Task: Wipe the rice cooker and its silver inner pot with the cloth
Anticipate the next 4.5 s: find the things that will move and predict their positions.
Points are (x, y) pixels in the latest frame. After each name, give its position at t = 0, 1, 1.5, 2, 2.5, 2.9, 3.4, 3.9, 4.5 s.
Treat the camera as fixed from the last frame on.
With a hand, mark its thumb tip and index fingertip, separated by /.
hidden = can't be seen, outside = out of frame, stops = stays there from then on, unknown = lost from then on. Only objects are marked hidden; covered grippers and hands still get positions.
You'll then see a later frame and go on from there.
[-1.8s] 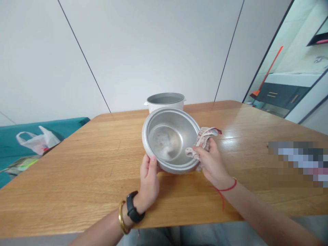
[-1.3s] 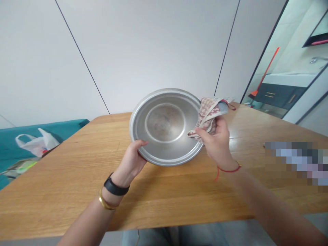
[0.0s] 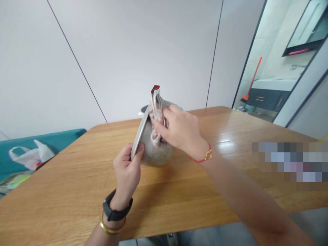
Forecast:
silver inner pot: (153, 145) (154, 150) (149, 135) (142, 130) (148, 170) (145, 146) (153, 157) (152, 138) (136, 130)
pink and grey checked cloth: (157, 115) (189, 123) (201, 150) (168, 156) (157, 123) (176, 141) (173, 118) (176, 170) (166, 173)
left hand: (143, 145)/(142, 156) (129, 147)/(133, 145) (129, 147)/(137, 138) (129, 147)/(143, 147) (134, 158)/(147, 161) (122, 149)/(132, 144) (131, 155)/(136, 149) (148, 157)/(144, 172) (134, 152)/(138, 157)
right hand: (154, 120)/(161, 120) (179, 117)/(180, 124) (176, 162)/(173, 152) (158, 165)/(152, 157) (145, 147)/(149, 137) (172, 149)/(169, 140) (172, 122)/(177, 128) (174, 144)/(168, 149) (168, 163)/(170, 163)

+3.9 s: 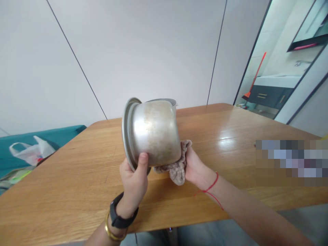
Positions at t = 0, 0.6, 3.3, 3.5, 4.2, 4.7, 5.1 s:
silver inner pot: (152, 134) (135, 126) (202, 116) stops
white rice cooker: (170, 102) (170, 102) (148, 119) (148, 122) (149, 133) (151, 131) (148, 130)
pink and grey checked cloth: (177, 166) (166, 169) (167, 176) (171, 181) (165, 136) (147, 153) (167, 136)
left hand: (148, 153)/(144, 168) (134, 148)/(138, 153) (130, 117)/(126, 111) unknown
right hand: (175, 140)/(168, 145) (168, 159)/(170, 159) (174, 177)/(163, 169) (181, 182)/(168, 173) (164, 142)/(165, 141) (139, 147)/(135, 148) (168, 143)/(168, 143)

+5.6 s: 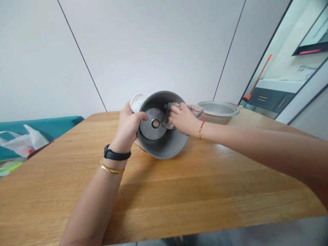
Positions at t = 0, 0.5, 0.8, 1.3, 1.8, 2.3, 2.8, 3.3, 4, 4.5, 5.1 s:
white rice cooker: (161, 125) (167, 123) (172, 126) (162, 124) (163, 122) (162, 124) (164, 122) (166, 123) (171, 127) (170, 128) (170, 120)
pink and grey checked cloth: (177, 113) (153, 124) (152, 98) (175, 108) (179, 113) (183, 117) (169, 128) (163, 119) (206, 128) (202, 128) (174, 143)
left hand: (148, 115)/(145, 102) (154, 113)/(149, 101) (155, 110)/(148, 99) (154, 112)/(146, 99) (152, 108)/(143, 99) (154, 108)/(145, 100) (152, 107)/(144, 99) (154, 109)/(145, 100) (155, 118)/(152, 113) (156, 117)/(153, 117) (158, 122)/(142, 110)
right hand: (172, 122)/(169, 125) (150, 115)/(150, 115) (156, 113)/(153, 96) (177, 119)/(176, 105) unknown

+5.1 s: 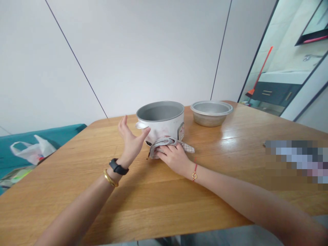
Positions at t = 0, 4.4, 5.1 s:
silver inner pot: (211, 113) (199, 94) (200, 93)
white rice cooker: (161, 124) (197, 108) (200, 106)
pink and grey checked cloth: (167, 146) (215, 151) (215, 151)
left hand: (149, 127)/(134, 116) (180, 117)/(182, 119) (133, 144)/(135, 144)
right hand: (160, 155)/(156, 153) (191, 117)/(216, 104) (190, 119)/(185, 111)

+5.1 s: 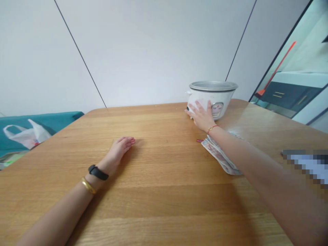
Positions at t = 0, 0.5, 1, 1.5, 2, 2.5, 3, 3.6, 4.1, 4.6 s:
pink and grey checked cloth: (221, 154) (221, 154) (226, 141) (231, 128) stops

